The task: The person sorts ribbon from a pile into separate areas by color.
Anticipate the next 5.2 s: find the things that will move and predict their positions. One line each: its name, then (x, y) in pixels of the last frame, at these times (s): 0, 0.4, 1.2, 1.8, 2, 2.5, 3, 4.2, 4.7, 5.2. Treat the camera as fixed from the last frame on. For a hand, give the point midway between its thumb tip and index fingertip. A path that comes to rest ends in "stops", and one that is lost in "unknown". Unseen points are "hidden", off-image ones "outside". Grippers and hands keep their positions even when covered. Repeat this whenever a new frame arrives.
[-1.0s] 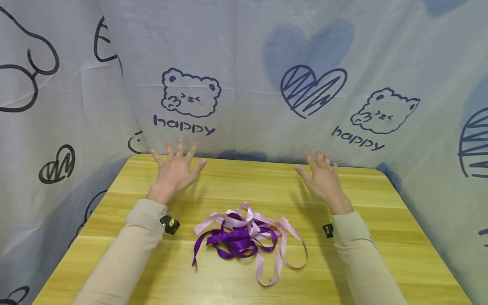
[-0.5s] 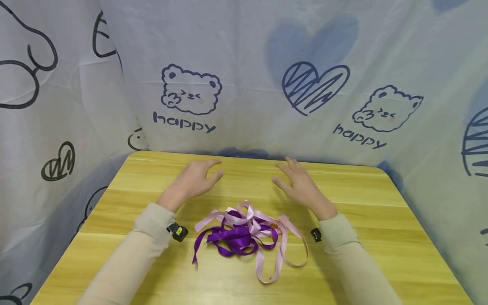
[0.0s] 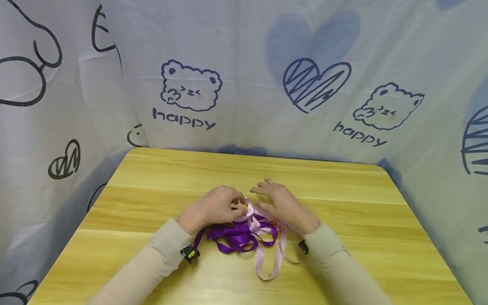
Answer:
pink satin ribbon: (248, 210) (248, 209) (244, 194) (242, 174) (242, 172) (242, 168) (247, 164) (251, 161) (250, 167) (249, 173)
left hand: (245, 204) (242, 215) (229, 191) (209, 173) (206, 171) (201, 167) (195, 167) (185, 160) (185, 164) (185, 167)
right hand: (251, 194) (247, 203) (256, 192) (271, 177) (275, 175) (286, 172) (301, 163) (312, 165) (311, 172) (308, 176)

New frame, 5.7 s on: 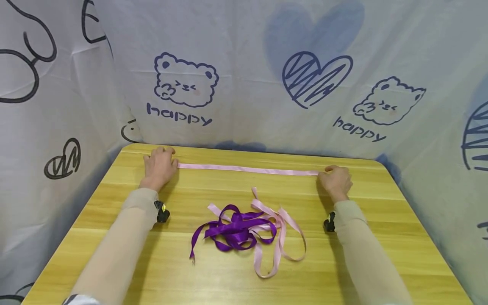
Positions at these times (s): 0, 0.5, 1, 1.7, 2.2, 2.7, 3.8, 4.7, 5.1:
pink satin ribbon: (276, 260) (276, 260) (276, 260) (276, 260) (278, 259) (277, 254) (249, 184) (240, 174) (245, 171)
left hand: (178, 156) (211, 160) (242, 186) (258, 203) (256, 203) (254, 200) (225, 187) (194, 177) (182, 172)
right hand: (317, 170) (311, 164) (310, 172) (321, 166) (274, 184) (258, 197) (276, 182) (302, 171) (309, 170)

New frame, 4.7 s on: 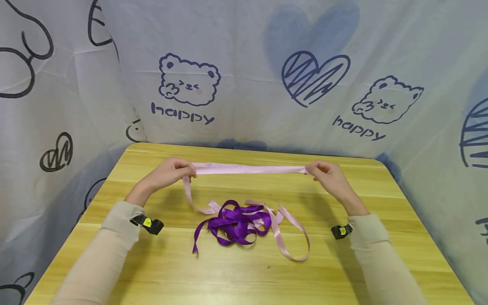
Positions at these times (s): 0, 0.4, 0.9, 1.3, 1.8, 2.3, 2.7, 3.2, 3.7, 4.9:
pink satin ribbon: (240, 170) (245, 167) (248, 167) (249, 167) (250, 171) stops
left hand: (196, 173) (185, 168) (177, 165) (178, 166) (181, 167) (182, 170) (183, 170) (181, 166) (193, 157) (259, 205)
right hand: (301, 168) (307, 167) (317, 166) (318, 169) (314, 172) (312, 176) (312, 175) (315, 173) (311, 167) (262, 215)

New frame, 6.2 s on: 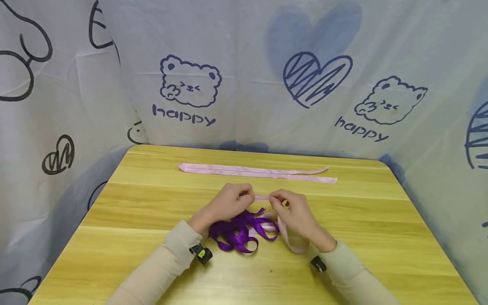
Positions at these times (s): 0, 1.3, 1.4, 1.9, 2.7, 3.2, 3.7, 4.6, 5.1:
pink satin ribbon: (273, 205) (247, 182) stops
left hand: (250, 196) (194, 180) (193, 180) (190, 179) (195, 175) (195, 175) (195, 170) (221, 177) (220, 201)
right hand: (266, 196) (289, 184) (291, 184) (301, 186) (301, 185) (302, 185) (304, 181) (290, 178) (265, 189)

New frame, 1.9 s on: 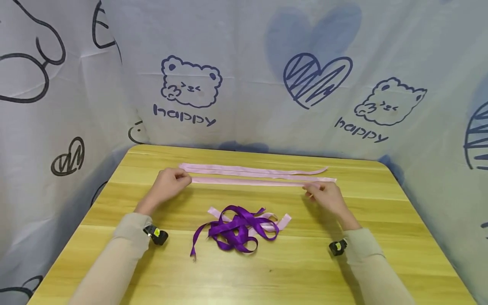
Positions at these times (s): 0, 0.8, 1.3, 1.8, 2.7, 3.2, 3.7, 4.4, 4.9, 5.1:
pink satin ribbon: (255, 230) (255, 230) (255, 230) (255, 230) (255, 230) (255, 230) (251, 230) (230, 208) (231, 202) (232, 202)
left hand: (190, 179) (195, 175) (196, 175) (195, 171) (221, 177) (220, 201) (216, 209) (224, 197) (228, 195) (227, 193)
right hand: (301, 187) (301, 185) (302, 186) (304, 182) (290, 179) (265, 189) (238, 198) (229, 200) stops

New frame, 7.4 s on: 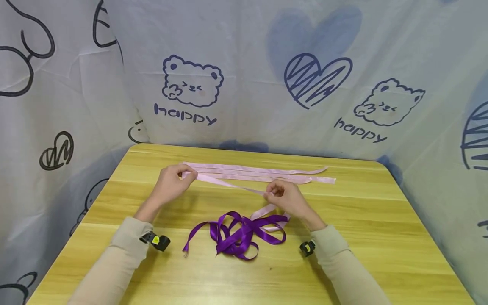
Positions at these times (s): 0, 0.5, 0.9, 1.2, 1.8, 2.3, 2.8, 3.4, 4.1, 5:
pink satin ribbon: (259, 192) (261, 190) (258, 181) (254, 179) (251, 179) (250, 179) (250, 180) (247, 178) (247, 177) (253, 182)
left hand: (198, 174) (191, 173) (181, 171) (176, 170) (172, 171) (174, 171) (173, 172) (171, 171) (169, 172) (176, 176)
right hand: (263, 194) (274, 192) (283, 186) (290, 184) (298, 181) (308, 186) (308, 179) (317, 183) (325, 179) (335, 184)

